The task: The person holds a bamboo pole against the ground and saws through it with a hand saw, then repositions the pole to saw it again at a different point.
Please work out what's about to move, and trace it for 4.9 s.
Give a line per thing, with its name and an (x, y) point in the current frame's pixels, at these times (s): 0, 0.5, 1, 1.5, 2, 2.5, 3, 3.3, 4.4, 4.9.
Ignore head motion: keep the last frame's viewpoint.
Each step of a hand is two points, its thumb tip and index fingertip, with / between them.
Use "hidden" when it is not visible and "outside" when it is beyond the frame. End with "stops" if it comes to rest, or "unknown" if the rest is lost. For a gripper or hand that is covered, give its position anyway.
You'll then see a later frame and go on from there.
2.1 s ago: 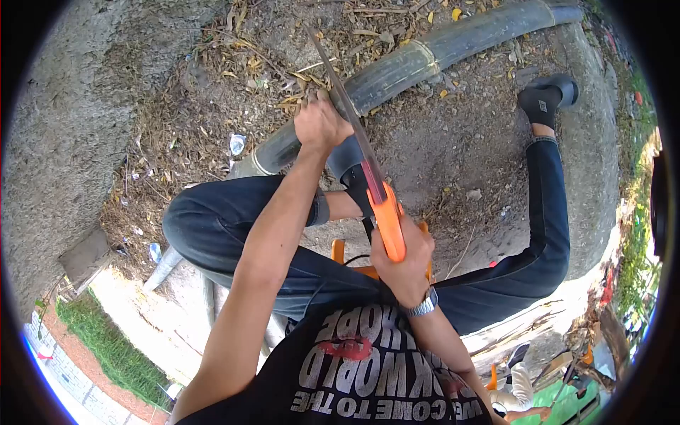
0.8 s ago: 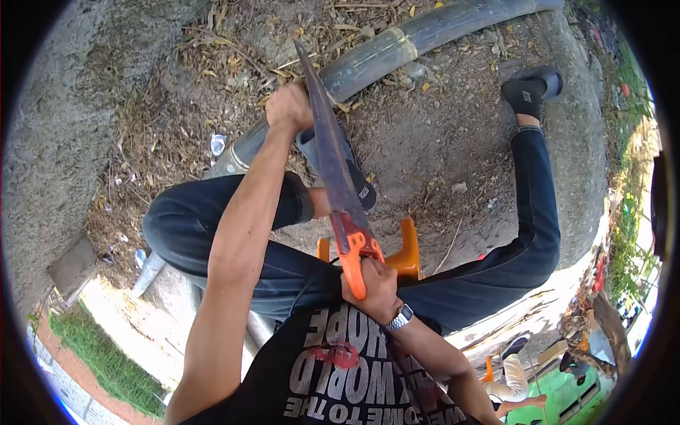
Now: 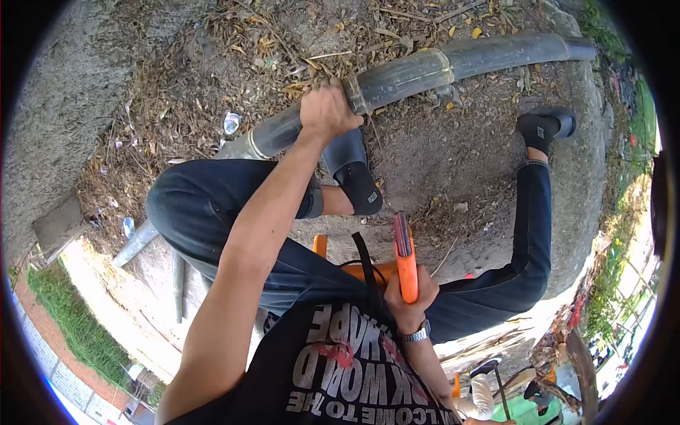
hand saw with orange handle: (399, 216) (378, 155) (389, 130) (503, 170) (441, 197) (407, 167) (398, 171) (397, 171) (391, 155) (392, 170)
left hand: (356, 117)/(331, 92) (356, 112)/(332, 90) (357, 114)/(334, 87) (349, 114)/(329, 82) (341, 127)/(322, 93) (342, 121)/(321, 83) stops
right hand: (391, 260)/(399, 262) (380, 210)/(390, 199) (402, 189)/(407, 185) (516, 262)/(529, 244) (447, 273)/(449, 266) (416, 225)/(419, 224) (406, 227)/(409, 224) (406, 229)/(408, 222) (395, 216)/(400, 219) (396, 234)/(404, 241)

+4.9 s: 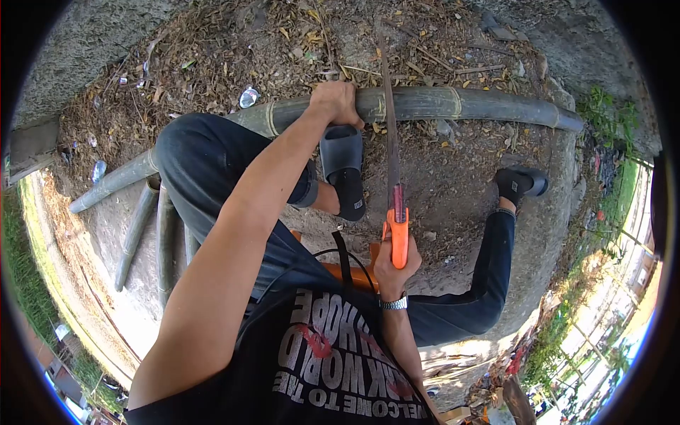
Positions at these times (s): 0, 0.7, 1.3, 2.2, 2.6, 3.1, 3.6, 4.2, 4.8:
hand saw with orange handle: (396, 178) (393, 191) (395, 135) (392, 121) (397, 138) (386, 195) (389, 158) (388, 156) (386, 177)
left hand: (358, 123)/(348, 91) (358, 124)/(347, 92) (359, 124)/(348, 92) (368, 123)/(354, 86) (372, 125)/(356, 90) (375, 118)/(361, 87) (370, 119)/(358, 85) (373, 120)/(358, 85) (370, 123)/(354, 92)
right hand: (387, 234)/(392, 242) (385, 235)/(390, 243) (384, 195)/(390, 205) (382, 187)/(391, 186) (383, 203)/(394, 201) (376, 245)/(382, 239) (379, 228)/(388, 226) (375, 227)/(388, 222) (377, 244)/(387, 239)

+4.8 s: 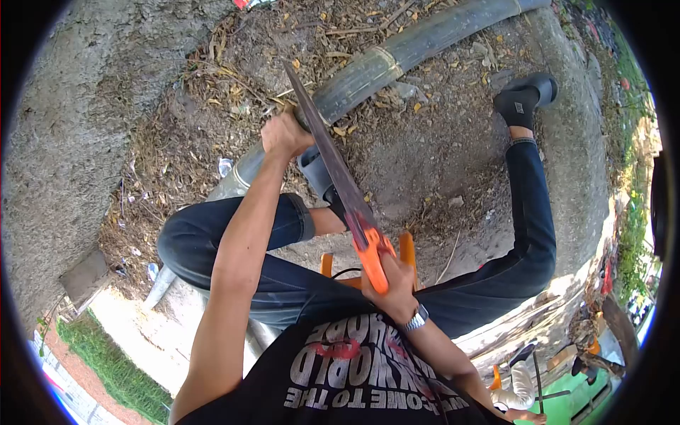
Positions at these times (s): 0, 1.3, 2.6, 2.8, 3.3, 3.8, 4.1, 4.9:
hand saw with orange handle: (346, 191) (402, 131) (380, 207) (353, 212) (471, 200) (399, 196) (393, 196) (436, 172)
long bamboo pole: (305, 117) (305, 115) (306, 115) (305, 114) (316, 125) (323, 138) (328, 148) (316, 138)
left hand: (322, 137)/(294, 117) (312, 135)/(292, 114) (315, 135)/(292, 117) (315, 132)/(291, 115) (322, 140)/(291, 114) (324, 159)/(298, 131) (323, 167)/(302, 139) (316, 162)/(296, 126)
right hand: (367, 259)/(373, 251) (421, 223)/(428, 217) (385, 270)/(394, 278) (385, 267)/(395, 278) (499, 324)/(522, 298) (428, 275)/(433, 272) (418, 264)/(420, 261) (447, 250)/(445, 248)

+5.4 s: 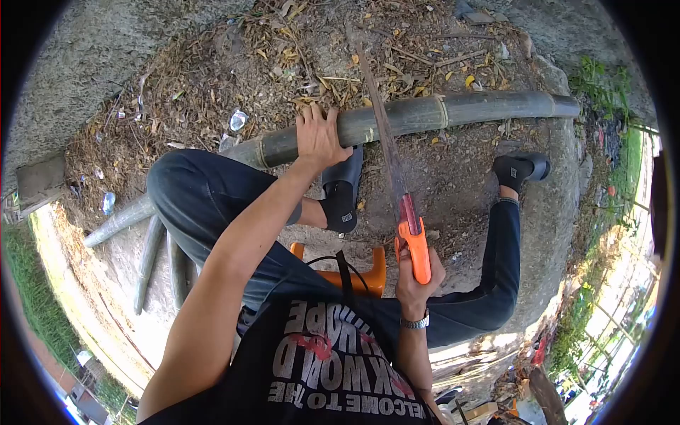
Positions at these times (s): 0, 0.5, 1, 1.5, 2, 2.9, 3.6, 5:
hand saw with orange handle: (399, 186) (394, 191) (391, 181) (383, 152) (378, 140) (381, 116) (386, 192) (376, 151)
right hand: (406, 249)/(410, 252) (400, 246)/(404, 253) (396, 238)/(399, 242) (391, 206)/(393, 209) (383, 194)/(386, 195) (385, 176)/(392, 185) (389, 247)/(390, 244) (378, 218)/(383, 222)

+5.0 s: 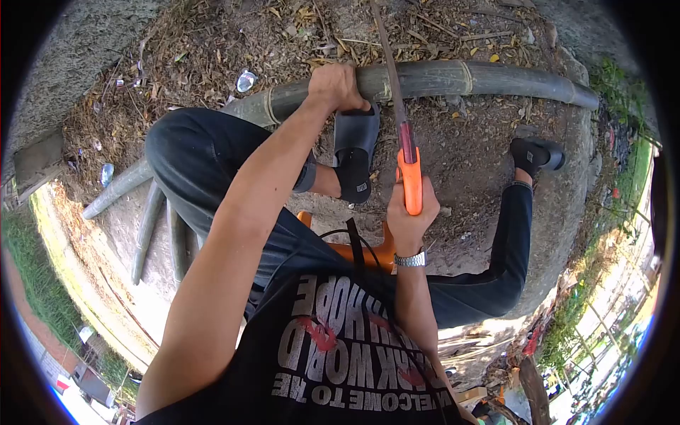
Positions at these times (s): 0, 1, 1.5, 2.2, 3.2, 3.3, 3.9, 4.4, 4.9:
hand saw with orange handle: (402, 119) (401, 159) (400, 97) (400, 109) (405, 168) (400, 143) (395, 169) (401, 168) (392, 81)
left hand: (368, 105)/(345, 71) (365, 105)/(348, 67) stops
right hand: (400, 191)/(404, 195) (394, 209)/(402, 208) (397, 169)/(409, 156) (389, 184)/(401, 181) (397, 225)/(406, 219) (393, 205)/(403, 201) (388, 216)/(397, 203) (396, 214)/(401, 212) (391, 153)/(399, 150)

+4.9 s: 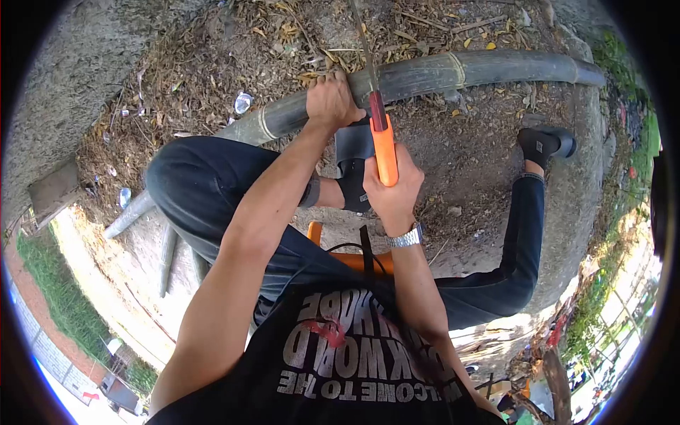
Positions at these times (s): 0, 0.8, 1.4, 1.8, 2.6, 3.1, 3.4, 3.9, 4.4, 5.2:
hand saw with orange handle: (375, 93) (388, 160) (387, 104) (413, 103) (413, 176) (434, 205) (418, 227) (441, 255) (477, 247) (472, 192)
long bamboo pole: (357, 88) (360, 86) (360, 88) (359, 91) (352, 92) (351, 115) (340, 124) (309, 133) (309, 133) (350, 84)
left hand: (363, 105)/(337, 76) (359, 106)/(336, 78) (361, 111)/(337, 84) (361, 112)/(338, 85) (354, 110)/(344, 81) (350, 131)/(334, 89) (340, 140)/(325, 89) (379, 245)/(370, 197) (387, 286)/(386, 231) (329, 109)/(326, 65)
right hand: (381, 168)/(389, 164) (390, 216)/(397, 219) (391, 166)/(397, 164) (425, 162)/(433, 159) (429, 244)/(419, 241) (436, 282)/(433, 269) (427, 297)/(421, 286) (433, 318)/(428, 293) (453, 291)/(444, 278) (450, 238)/(446, 233)

